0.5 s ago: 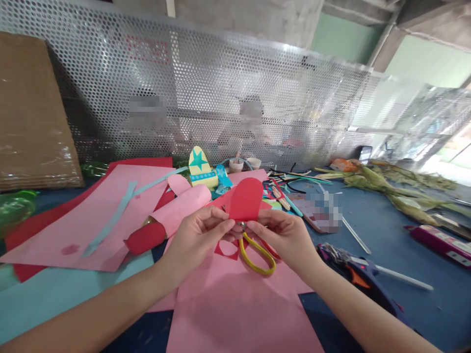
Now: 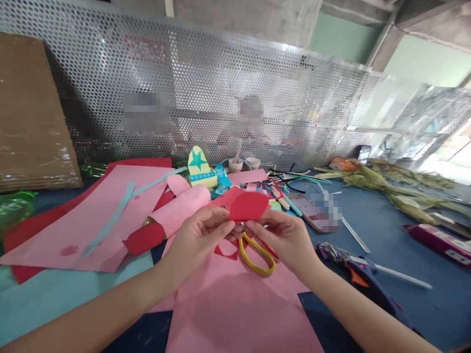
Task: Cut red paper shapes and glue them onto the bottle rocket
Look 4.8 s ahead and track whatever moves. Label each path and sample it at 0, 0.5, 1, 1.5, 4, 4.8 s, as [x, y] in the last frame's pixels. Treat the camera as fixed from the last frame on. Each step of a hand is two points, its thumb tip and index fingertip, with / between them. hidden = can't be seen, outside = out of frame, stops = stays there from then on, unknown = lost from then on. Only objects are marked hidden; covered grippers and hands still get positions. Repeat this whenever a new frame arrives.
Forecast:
rounded red paper cutout: [248, 207] [252, 217] [244, 220] [240, 214] [276, 186] [238, 203]
pink paper-covered bottle rocket: [175, 213] [175, 213] [175, 213] [175, 213] hidden [215, 236]
left hand: [242, 224]/[234, 222] [234, 231]/[234, 230] stops
right hand: [248, 225]/[246, 227] [247, 233]/[244, 228] [249, 234]/[246, 227] [244, 232]/[250, 221] [270, 201]/[273, 207] [248, 218]/[253, 231]

